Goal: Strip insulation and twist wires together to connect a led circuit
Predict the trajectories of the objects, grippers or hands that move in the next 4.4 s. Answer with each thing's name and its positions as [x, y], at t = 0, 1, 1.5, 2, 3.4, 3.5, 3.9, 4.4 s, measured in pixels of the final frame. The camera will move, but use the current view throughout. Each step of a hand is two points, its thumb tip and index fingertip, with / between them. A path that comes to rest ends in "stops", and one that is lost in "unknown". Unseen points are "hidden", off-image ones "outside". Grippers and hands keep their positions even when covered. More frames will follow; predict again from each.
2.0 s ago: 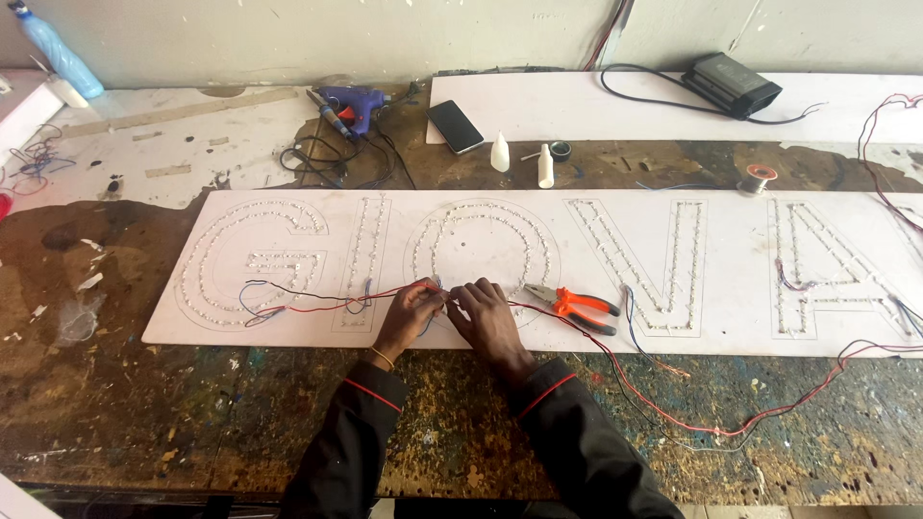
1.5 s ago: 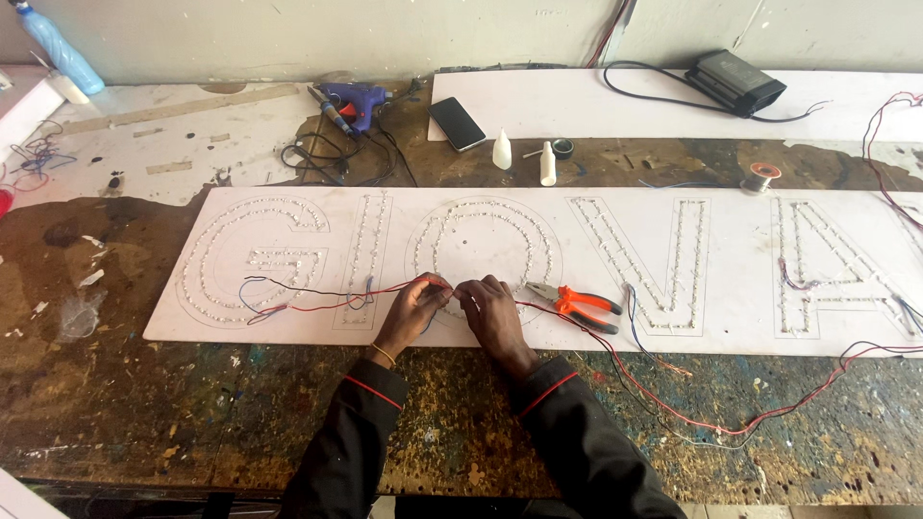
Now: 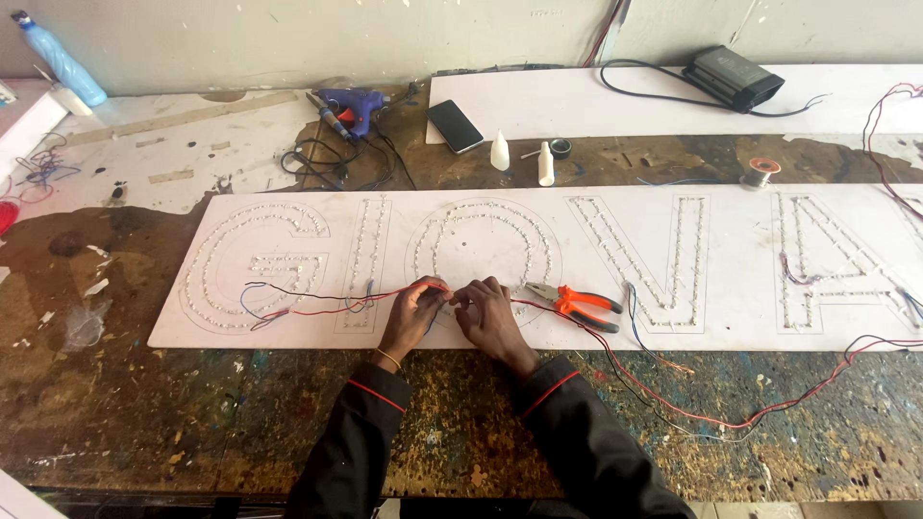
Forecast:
left hand: [454, 297]/[453, 294] [450, 297]/[450, 291] [451, 298]/[451, 294] [447, 292]/[446, 291] [426, 293]/[440, 288] [426, 292]/[440, 287] [419, 286]/[444, 298] [434, 342]/[437, 316]
right hand: [455, 313]/[454, 306] [450, 299]/[451, 300] [454, 299]/[453, 300] [457, 296]/[460, 286] [456, 307]/[459, 291] [458, 302]/[459, 296] [462, 301]/[465, 297] [465, 305]/[466, 301]

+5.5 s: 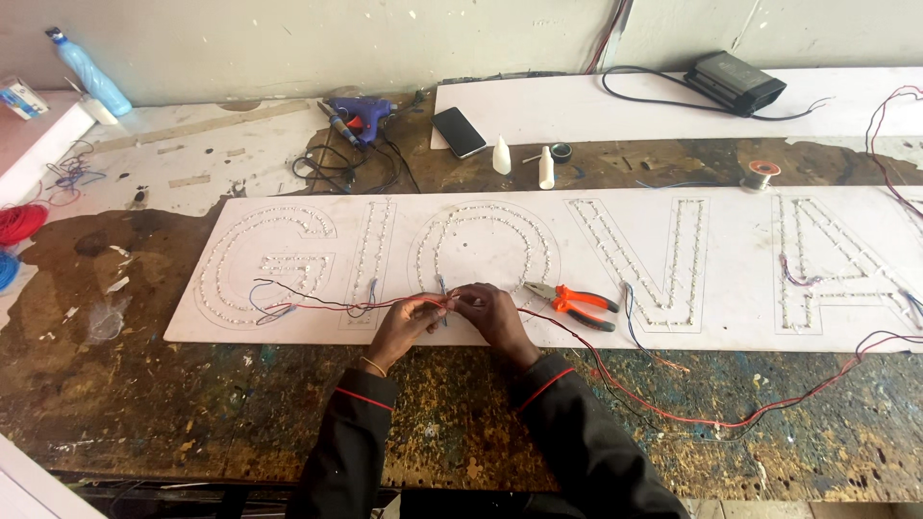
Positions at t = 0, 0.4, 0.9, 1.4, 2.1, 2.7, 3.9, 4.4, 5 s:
left hand: [445, 313]/[450, 298] [442, 305]/[450, 305] [439, 321]/[437, 320] [441, 314]/[448, 319] [440, 316]/[438, 324] [443, 311]/[436, 319] [443, 276]/[444, 277] [449, 298]/[457, 293] [450, 299]/[454, 296]
right hand: [447, 305]/[448, 296] [459, 295]/[457, 292] [455, 302]/[455, 298] [455, 302]/[458, 298] [442, 310]/[450, 311] [438, 313]/[445, 318] [449, 312]/[450, 307] [451, 301]/[453, 301] [470, 290]/[470, 286]

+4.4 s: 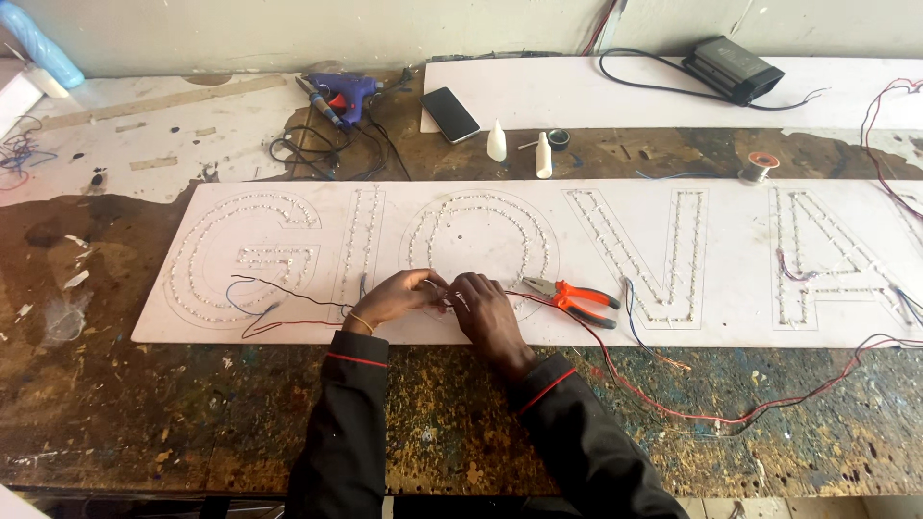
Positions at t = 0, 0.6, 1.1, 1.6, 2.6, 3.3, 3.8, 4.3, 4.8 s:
long red and black wire pair: [522, 296] [531, 304] [523, 296] [535, 309] [531, 288] [537, 290] [537, 292] [543, 301] [538, 306]
left hand: [448, 297]/[455, 291] [448, 298]/[452, 294] [447, 294]/[452, 292] [448, 307]/[457, 290] [469, 296]/[469, 289] [475, 295]/[471, 289] [466, 286]/[467, 288] [470, 295]/[464, 292] [463, 290]/[464, 284]
right hand: [449, 300]/[451, 299] [470, 288]/[469, 285] [462, 284]/[463, 295] [458, 292]/[459, 288] [466, 294]/[463, 289] [472, 285]/[472, 286] [476, 284]/[477, 281] [476, 283]/[478, 281] [472, 280]/[471, 277]

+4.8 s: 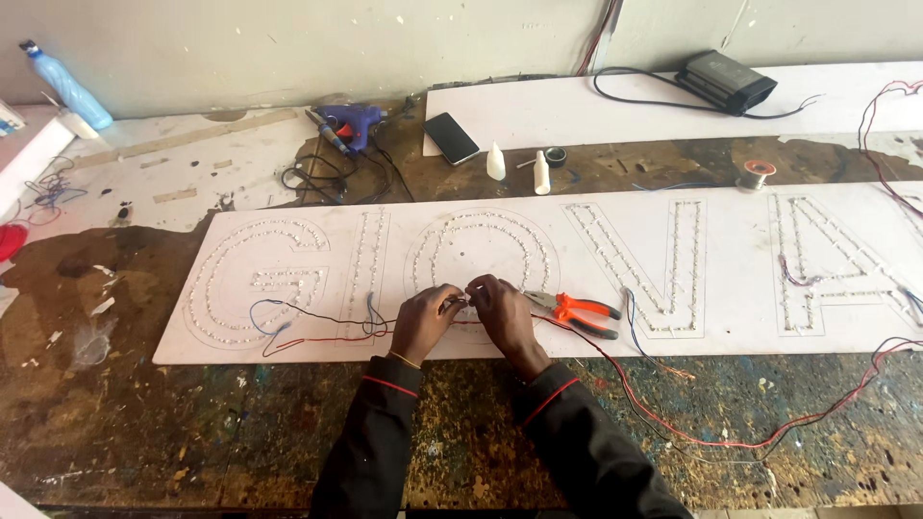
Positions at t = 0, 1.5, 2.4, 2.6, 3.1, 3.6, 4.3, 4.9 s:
right hand: [470, 292]/[470, 290] [465, 295]/[462, 298] [466, 286]/[473, 284] [465, 284]/[472, 284] [451, 311]/[459, 300] [469, 287]/[472, 288] [469, 287]/[474, 287] [458, 300]/[465, 303]

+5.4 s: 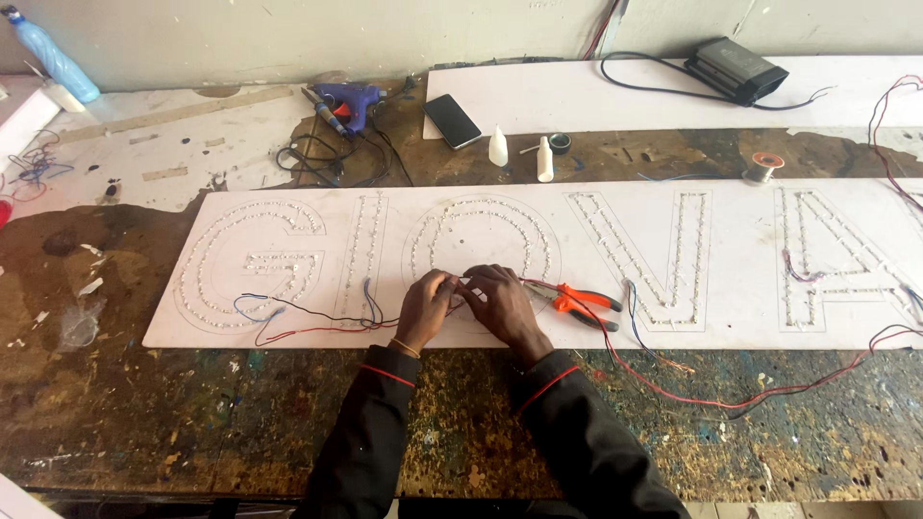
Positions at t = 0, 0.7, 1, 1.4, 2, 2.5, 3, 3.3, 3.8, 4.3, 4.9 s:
long red and black wire pair: [528, 283] [541, 301] [542, 299] [543, 298] [538, 286] [532, 285] [534, 301] [539, 305] [536, 299] [530, 286] [532, 287]
right hand: [462, 293]/[465, 293] [474, 270]/[476, 273] [476, 272]/[476, 271] [478, 268]/[476, 267] [459, 296]/[465, 290] [465, 293]/[470, 296] [475, 276]/[475, 276] [474, 277]/[474, 278] [471, 279]/[469, 273] [459, 287]/[467, 291] [457, 292]/[460, 287]

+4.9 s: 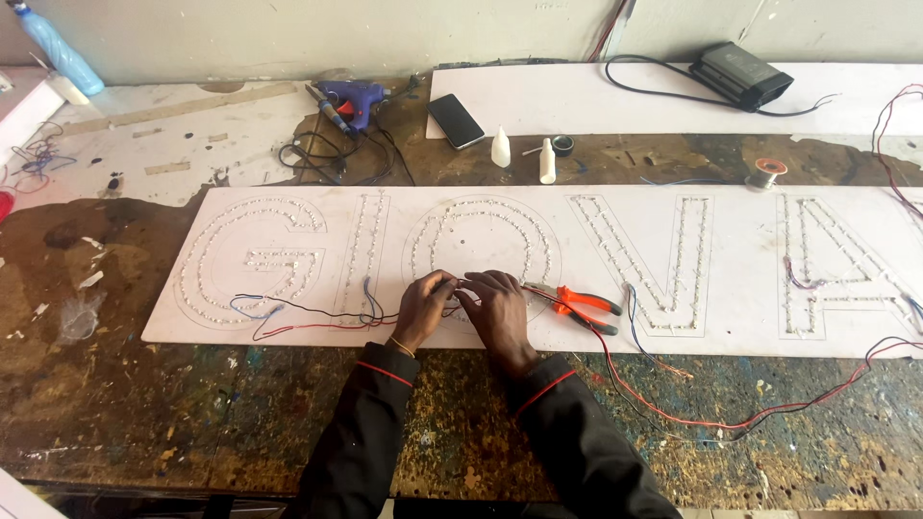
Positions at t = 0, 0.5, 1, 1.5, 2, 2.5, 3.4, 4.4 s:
long red and black wire pair: [532, 290] [529, 299] [535, 304] [539, 308] [533, 294] [529, 288] [530, 299] [538, 305]
right hand: [457, 293]/[461, 288] [467, 281]/[463, 284] [472, 276]/[473, 278] [474, 273]/[475, 272] [459, 288]/[462, 284] [459, 289]/[463, 284] [468, 286]/[460, 287] [475, 286]/[473, 271]

